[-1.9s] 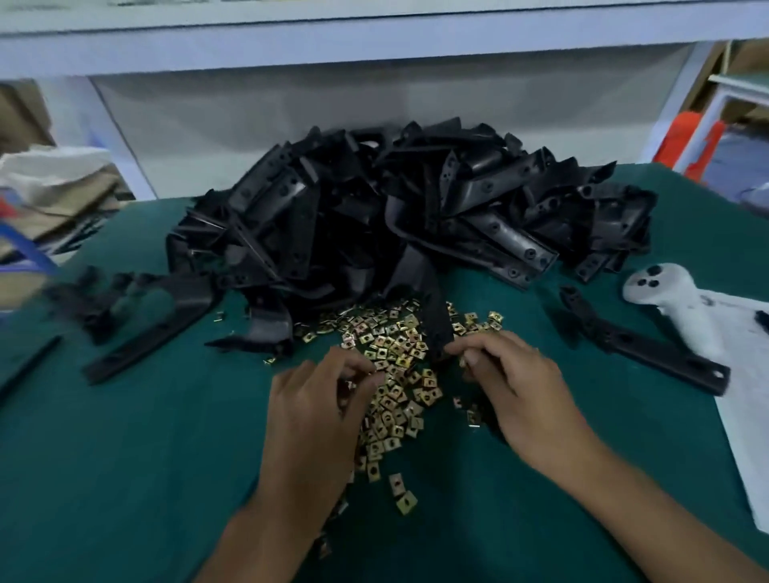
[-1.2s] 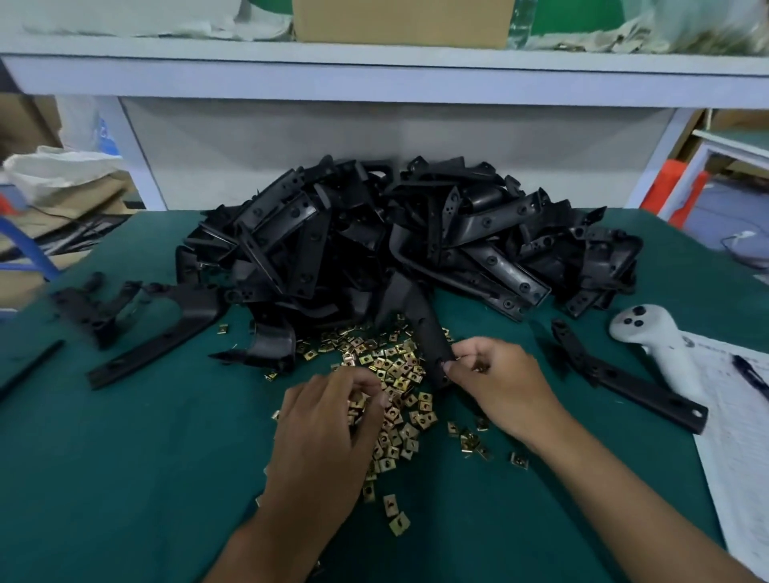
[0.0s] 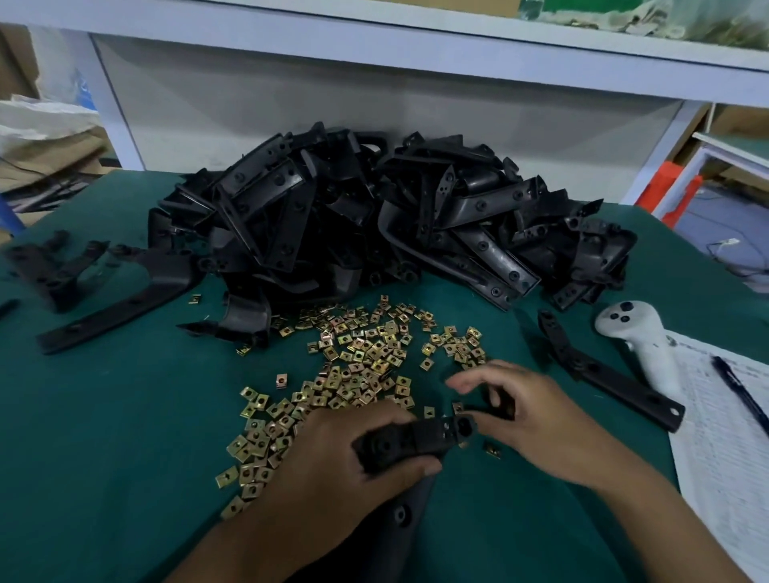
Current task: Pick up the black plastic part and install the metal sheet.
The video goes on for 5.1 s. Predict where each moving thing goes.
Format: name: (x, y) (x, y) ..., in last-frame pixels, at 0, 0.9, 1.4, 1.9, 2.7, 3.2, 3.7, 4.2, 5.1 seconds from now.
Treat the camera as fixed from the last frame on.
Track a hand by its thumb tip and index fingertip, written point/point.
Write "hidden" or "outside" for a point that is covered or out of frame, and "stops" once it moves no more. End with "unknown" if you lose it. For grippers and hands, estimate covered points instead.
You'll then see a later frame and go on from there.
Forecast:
black plastic bracket: (402, 493) (401, 495) (411, 497) (412, 506) (396, 477) (401, 468) stops
brass metal clip: hidden (459, 379) (446, 411) (435, 425) (410, 409) (399, 395) stops
brass metal clip: hidden hidden hidden hidden (496, 383) (479, 368) (473, 373) (468, 382) (448, 406)
left hand: (440, 462)/(426, 442) (433, 459)/(418, 420) (437, 452)/(461, 451) (444, 460)/(457, 464) (419, 427)/(420, 399) (410, 415)/(408, 386) stops
right hand: (463, 417)/(445, 389) (465, 373)/(442, 366) (456, 404)/(440, 390) (440, 416)/(434, 413) (488, 400)/(465, 349) (486, 364)/(466, 368) (483, 381)/(464, 355) (478, 382)/(462, 367) (443, 451)/(448, 404)

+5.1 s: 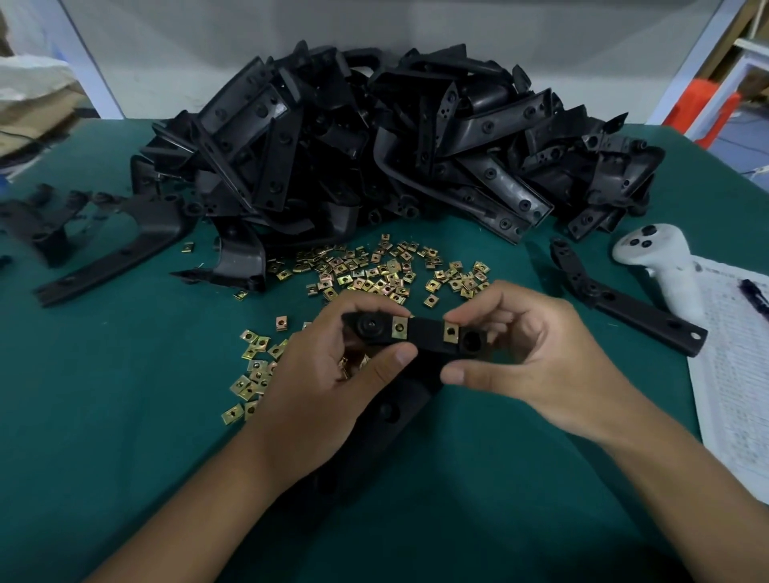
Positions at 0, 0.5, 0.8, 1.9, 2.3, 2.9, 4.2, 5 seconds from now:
black plastic bracket: (396, 394) (420, 396) (661, 487) hidden hidden hidden hidden hidden
black plastic bracket: (240, 255) (240, 255) (240, 255) (240, 255) (236, 263) (173, 190) (365, 377) (366, 386)
brass metal clip: (399, 327) (410, 326) (656, 397) hidden hidden hidden hidden hidden
brass metal clip: (451, 333) (465, 324) (761, 422) hidden hidden hidden hidden hidden
brass metal clip: hidden hidden hidden hidden hidden hidden (434, 270) (419, 290)
left hand: (411, 343)/(407, 316) (422, 353)/(412, 314) (679, 437)/(676, 388) (339, 280)/(333, 265) (268, 267)/(236, 234) (156, 193)/(168, 203) (395, 340)/(382, 299) (402, 342)/(375, 296)
right hand: (446, 378)/(451, 332) (455, 347)/(459, 308) (726, 443)/(744, 390) unknown

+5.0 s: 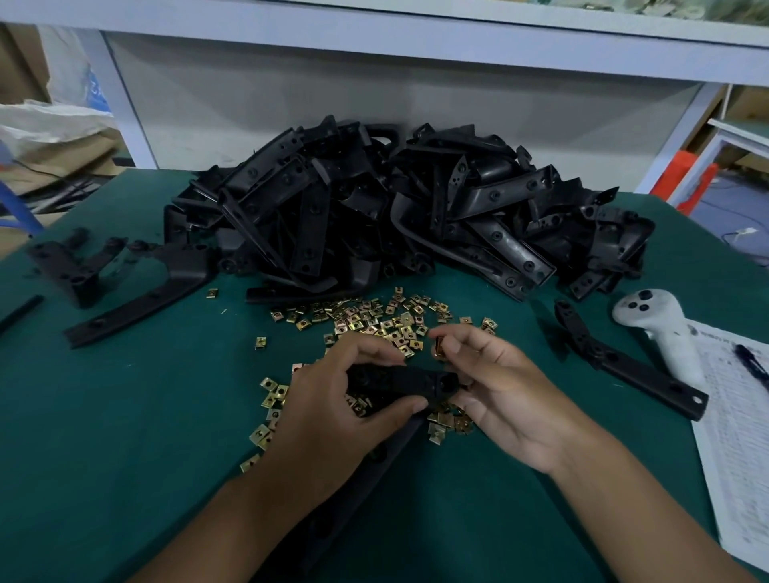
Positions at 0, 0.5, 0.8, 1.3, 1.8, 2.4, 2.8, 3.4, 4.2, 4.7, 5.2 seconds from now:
black plastic bracket: (390, 442) (390, 441) (386, 438) (384, 437) (400, 421) (414, 448) stops
brass metal clip: (439, 349) (433, 354) (426, 362) (426, 370) (429, 365) (455, 393) (455, 394) (453, 393) (469, 406) (477, 421) (473, 414)
brass metal clip: hidden hidden hidden hidden hidden (449, 337) (452, 332) (455, 326) (449, 340) (456, 337) (432, 360)
left hand: (424, 399)/(399, 354) (425, 402)/(394, 356) (425, 402)/(396, 354) (421, 398)/(389, 350) (416, 392)/(390, 343) (434, 417)/(417, 383) (436, 416)/(418, 384) (433, 415)/(413, 383) (439, 422)/(418, 377) (440, 423)/(419, 370) (430, 411)/(418, 362)
right hand: (442, 351)/(426, 343) (438, 350)/(431, 349) (428, 359)/(422, 353) (438, 344)/(424, 361) (465, 367)/(442, 338) (449, 353)/(433, 319) (457, 330)/(445, 330) (451, 337)/(441, 326) (451, 342)/(442, 337) (457, 333)/(453, 361) (438, 361)/(424, 350)

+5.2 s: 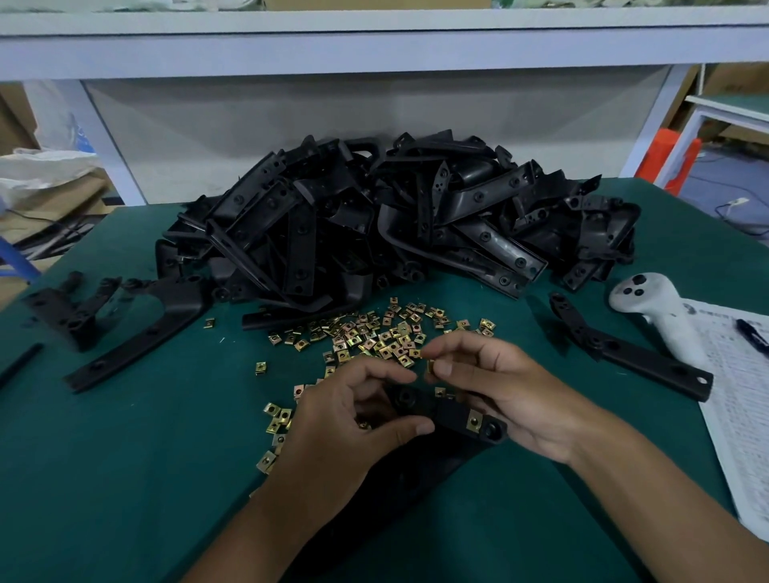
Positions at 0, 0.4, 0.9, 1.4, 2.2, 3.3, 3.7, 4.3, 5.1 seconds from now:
black plastic bracket: (418, 463) (415, 461) (414, 460) (406, 451) (413, 420) hidden hidden hidden hidden
brass metal clip: (475, 421) (471, 417) (471, 415) (459, 396) (439, 347) hidden hidden hidden hidden
brass metal clip: (430, 369) (429, 380) (428, 384) (415, 389) (392, 356) hidden hidden hidden hidden
left hand: (433, 422)/(415, 373) (436, 424)/(413, 377) (434, 423)/(411, 377) (425, 403)/(399, 371) (405, 377)/(369, 351) outside (381, 384)/(376, 362) (300, 333)/(309, 329) (372, 352)/(354, 328)
right hand: (435, 370)/(421, 359) (431, 374)/(427, 368) (428, 377)/(424, 376) (431, 342)/(410, 373) (435, 369)/(429, 340) unknown

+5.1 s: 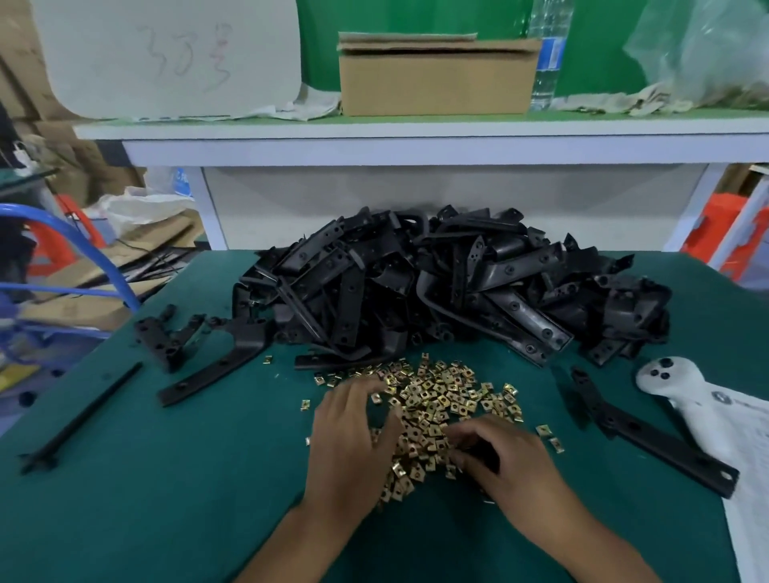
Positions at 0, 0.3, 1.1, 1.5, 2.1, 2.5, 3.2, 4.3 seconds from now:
black plastic bracket: (350, 307) (348, 303) (347, 357) (356, 371) (411, 446) (423, 491) (414, 513) (427, 516)
left hand: (400, 405)/(387, 381) (368, 327)/(328, 310) (388, 415)/(375, 358) (397, 405)/(392, 383) (435, 438)/(414, 397) (454, 470)/(421, 435) (449, 462)/(422, 428) (450, 463)/(413, 438)
right hand: (451, 458)/(443, 439) (449, 456)/(442, 432) (517, 402)/(503, 384) (503, 422)/(488, 387) (497, 427)/(485, 387) (491, 449)/(473, 401) (495, 403)/(496, 424) (480, 425)/(462, 411)

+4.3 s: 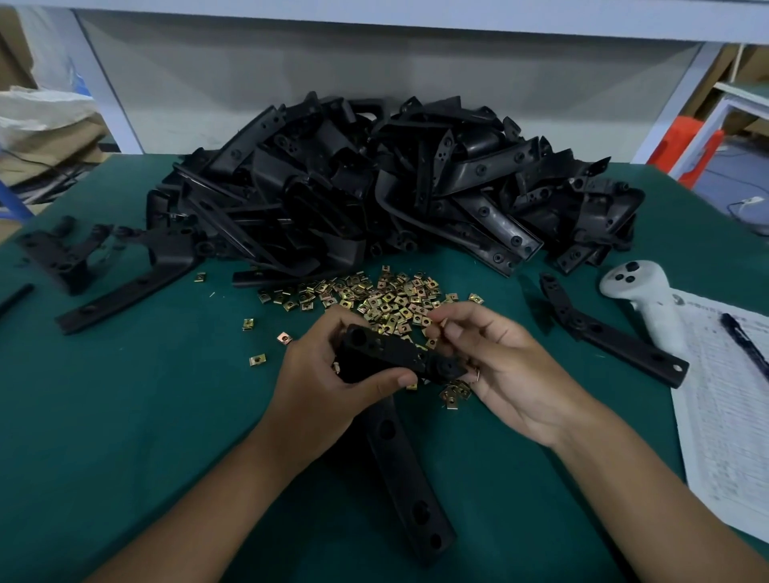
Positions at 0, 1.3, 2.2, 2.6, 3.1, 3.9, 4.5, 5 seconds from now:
black plastic bracket: (387, 427) (393, 434) (385, 417) (391, 440) (391, 443) (391, 443) (386, 435) (388, 431)
brass metal clip: hidden hidden hidden (442, 341) (434, 356) (434, 360) (426, 359) (424, 359)
left hand: (414, 371)/(371, 348) (419, 372)/(380, 360) (401, 349)/(364, 345) (424, 379)/(388, 365) (424, 383)/(392, 359) (424, 381)/(389, 365) (420, 371)/(378, 360) (417, 368)/(375, 358)
right hand: (446, 331)/(427, 318) (427, 343)/(426, 351) (449, 428)/(452, 428) (448, 339)/(426, 335) (443, 347)/(436, 348) (438, 351)/(433, 357) (434, 342)/(430, 359) (449, 327)/(430, 338)

